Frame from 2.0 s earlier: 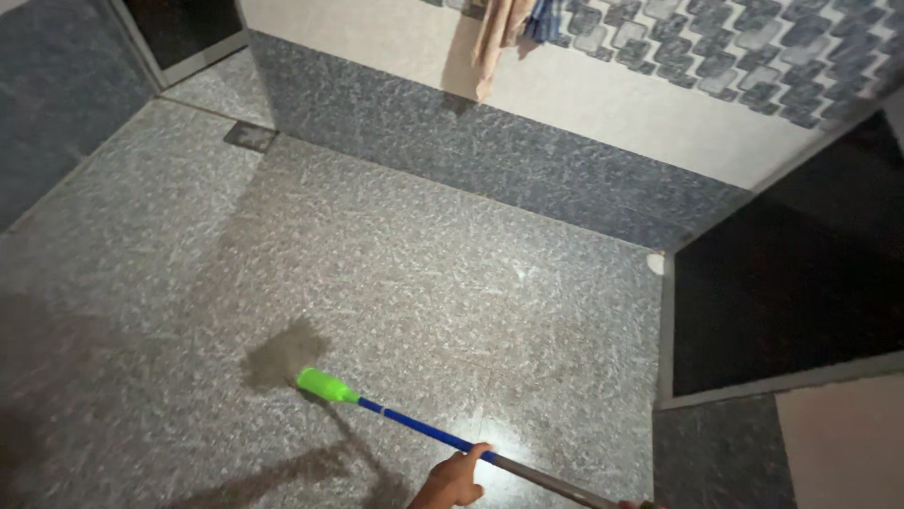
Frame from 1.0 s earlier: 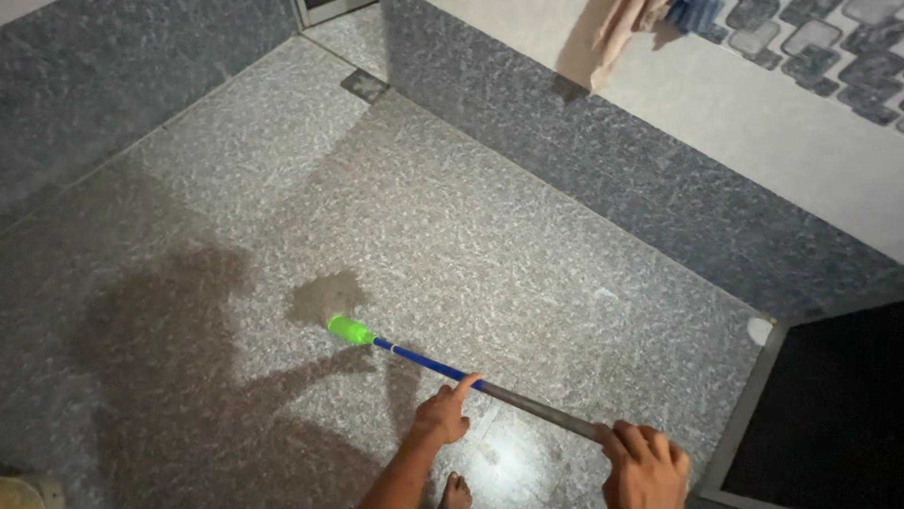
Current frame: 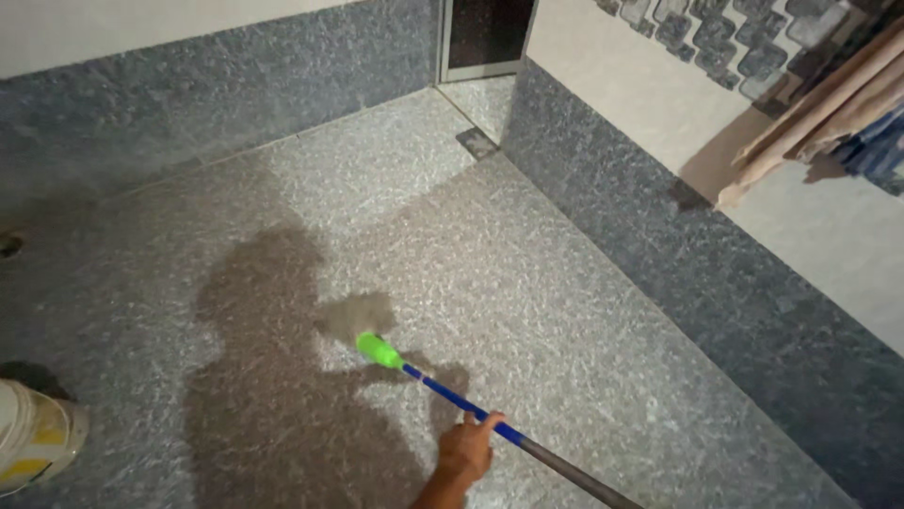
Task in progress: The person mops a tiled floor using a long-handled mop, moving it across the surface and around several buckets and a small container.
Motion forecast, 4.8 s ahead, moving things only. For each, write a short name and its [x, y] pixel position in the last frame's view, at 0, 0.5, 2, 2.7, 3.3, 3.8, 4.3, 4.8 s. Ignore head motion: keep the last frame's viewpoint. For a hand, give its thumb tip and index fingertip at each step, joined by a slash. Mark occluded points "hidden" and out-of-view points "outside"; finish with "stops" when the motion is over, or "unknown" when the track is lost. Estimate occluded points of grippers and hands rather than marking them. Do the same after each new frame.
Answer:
string mop with blue-gray handle and green socket: [463, 404] [451, 367] [492, 364] [416, 413] [450, 347] [418, 383] [437, 402] [409, 367]
left hand: [486, 449]/[499, 418] [474, 391]/[480, 380] [524, 392]/[532, 375] [449, 436]/[458, 416] [482, 369]/[480, 363] [450, 406]/[457, 401] [475, 408]/[478, 413] [444, 371]/[437, 359]
right hand: [618, 486]/[614, 452] [621, 456]/[619, 435] [699, 478]/[698, 465] [613, 476]/[623, 458] [617, 455]/[628, 438] [606, 458]/[610, 446] [663, 420]/[661, 404] [612, 322]/[611, 345]

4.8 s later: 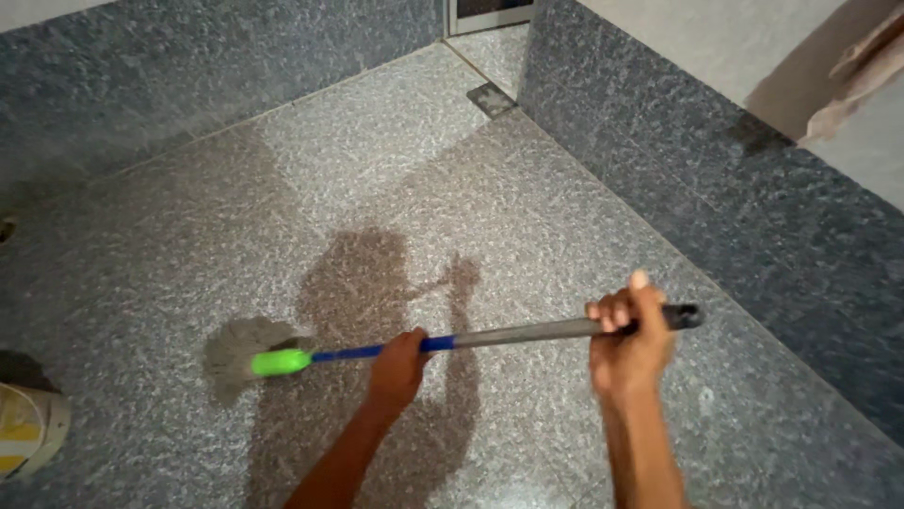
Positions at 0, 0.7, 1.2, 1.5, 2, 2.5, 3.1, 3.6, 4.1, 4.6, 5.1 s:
string mop with blue-gray handle and green socket: [370, 351] [343, 358] [443, 353] [424, 337] [358, 409] [462, 307] [381, 321] [406, 337] [419, 367] [500, 317] [458, 371]
left hand: [430, 354]/[421, 339] [412, 360]/[398, 358] [509, 364]/[501, 352] [483, 352]/[480, 344] [419, 427]/[410, 419] [511, 344]/[502, 339] [427, 345]/[418, 344] [464, 358]/[456, 357] [471, 380]/[457, 388] [533, 329]/[530, 322] [484, 393]/[485, 386]
right hand: [647, 276]/[646, 309] [596, 263]/[599, 294] [885, 318]/[858, 381] [790, 299]/[771, 362] [654, 400]/[653, 444] [790, 465]/outside [701, 442]/[690, 480] [747, 379]/[734, 427] [759, 382]/[755, 428] [902, 223]/outside [766, 331]/[776, 367]

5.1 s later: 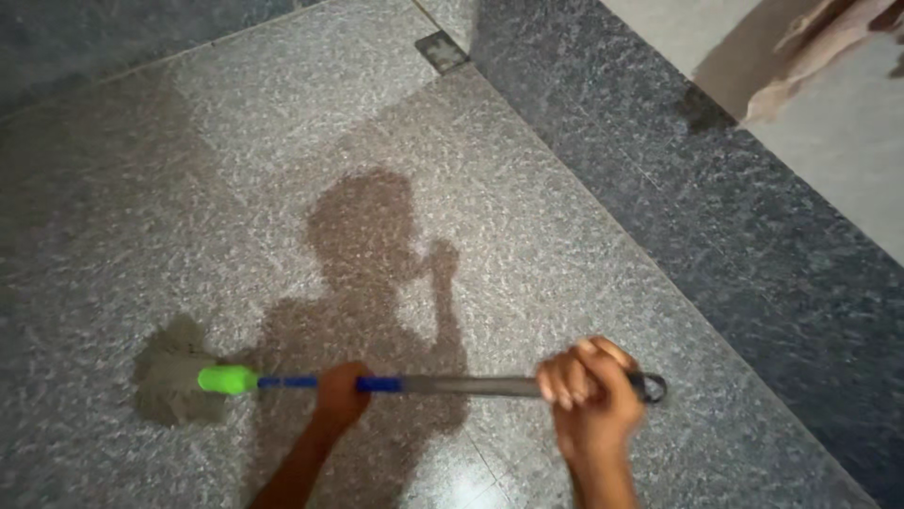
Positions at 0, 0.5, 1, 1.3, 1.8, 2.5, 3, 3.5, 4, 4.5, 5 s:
string mop with blue-gray handle and green socket: [305, 382] [322, 275] [278, 198] [282, 192] [311, 152] [221, 95] [237, 86] [236, 56] [213, 56] [195, 112] [184, 175]
left hand: [366, 389]/[367, 382] [388, 299]/[382, 296] [345, 235]/[342, 223] [357, 231]/[353, 229] [390, 187]/[384, 183] [298, 123]/[278, 118] [298, 121]/[286, 126] [289, 87]/[279, 87] [267, 84]/[263, 91] [238, 139]/[227, 153] [234, 188]/[216, 209]
right hand: [587, 346]/[591, 384] [605, 293]/[622, 340] [471, 60]/[490, 95] [499, 32]/[509, 57] outside/[511, 11] outside outside outside outside outside outside

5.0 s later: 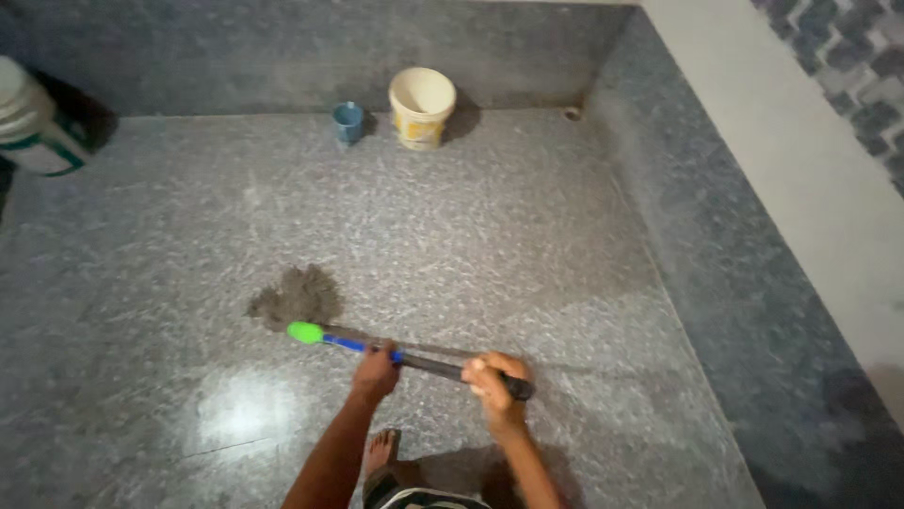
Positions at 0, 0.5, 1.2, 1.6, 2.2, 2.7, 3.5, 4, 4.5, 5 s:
string mop with blue-gray handle and green socket: [355, 345] [302, 318] [312, 334] [255, 355] [338, 346] [280, 335] [298, 340] [255, 343] [279, 324] [252, 314]
left hand: [400, 360]/[391, 341] [361, 330]/[355, 317] [373, 346]/[370, 333] [296, 376]/[291, 347] [387, 373]/[393, 343] [331, 356]/[322, 318] [346, 368]/[339, 328] [317, 350]/[311, 346] [322, 339]/[312, 323] [323, 314]/[314, 311]
right hand: [479, 365]/[471, 380] [437, 308]/[443, 326] [452, 297]/[460, 320] [363, 357]/[357, 371] [500, 338]/[509, 362] [395, 300]/[400, 318] [434, 317]/[436, 336] [404, 323]/[402, 332] [381, 320]/[384, 346] [405, 271]/[407, 284]

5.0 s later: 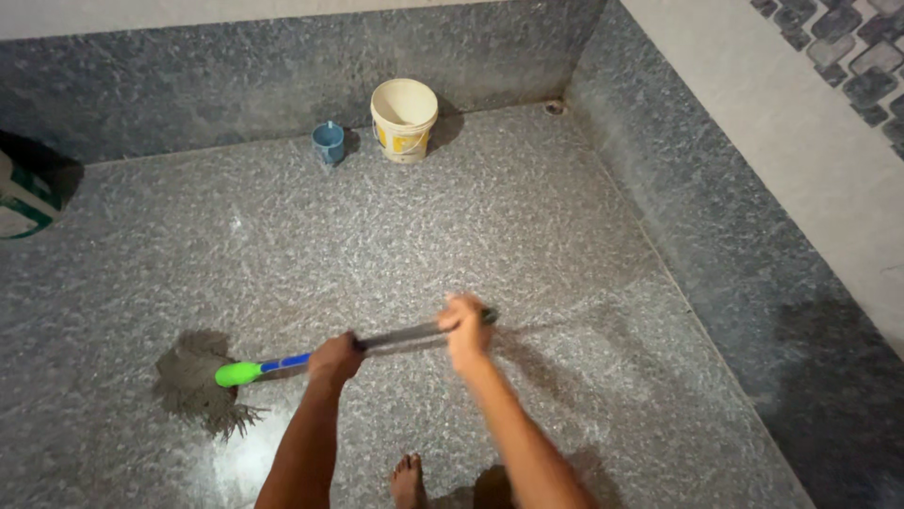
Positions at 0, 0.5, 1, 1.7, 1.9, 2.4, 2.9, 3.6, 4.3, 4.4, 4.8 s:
string mop with blue-gray handle and green socket: [298, 359] [333, 380] [289, 392] [286, 322] [277, 347] [340, 297] [287, 376] [352, 328] [311, 373] [317, 361] [371, 335]
left hand: [364, 349]/[353, 346] [389, 383]/[383, 361] [356, 386]/[341, 384] [332, 331]/[330, 327] [338, 347]/[338, 344] [376, 317]/[377, 311] [344, 372]/[341, 367] [384, 344]/[384, 341] [361, 368]/[358, 366] [366, 362]/[361, 359] [412, 351]/[396, 328]
right hand: [454, 301]/[458, 314] [504, 300]/[510, 315] [428, 347]/[434, 361] [396, 347]/[414, 363] [426, 336]/[437, 353] [433, 353]/[447, 373] [432, 355]/[446, 373] [474, 393]/[478, 412] [442, 378]/[452, 399] [449, 381]/[457, 402] [485, 358]/[489, 375]

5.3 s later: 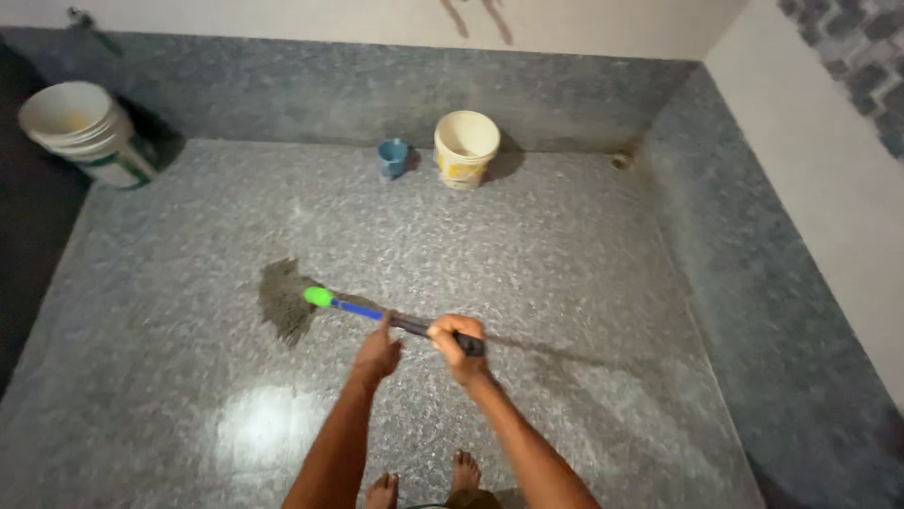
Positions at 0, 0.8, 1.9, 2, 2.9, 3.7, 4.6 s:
string mop with blue-gray handle and green socket: [369, 312] [271, 289] [270, 325] [268, 325] [220, 266] [243, 237] [262, 242]
left hand: [403, 341]/[389, 312] [331, 317]/[327, 300] [326, 361]/[326, 355] [325, 362]/[325, 355] [295, 293]/[297, 286] [288, 277]/[289, 256] [304, 279]/[304, 264]
right hand: [436, 333]/[444, 348] [306, 306]/[309, 314] [316, 364]/[324, 376] [318, 365]/[322, 376] [222, 319]/[234, 321] [288, 299]/[301, 283] [299, 302]/[304, 287]

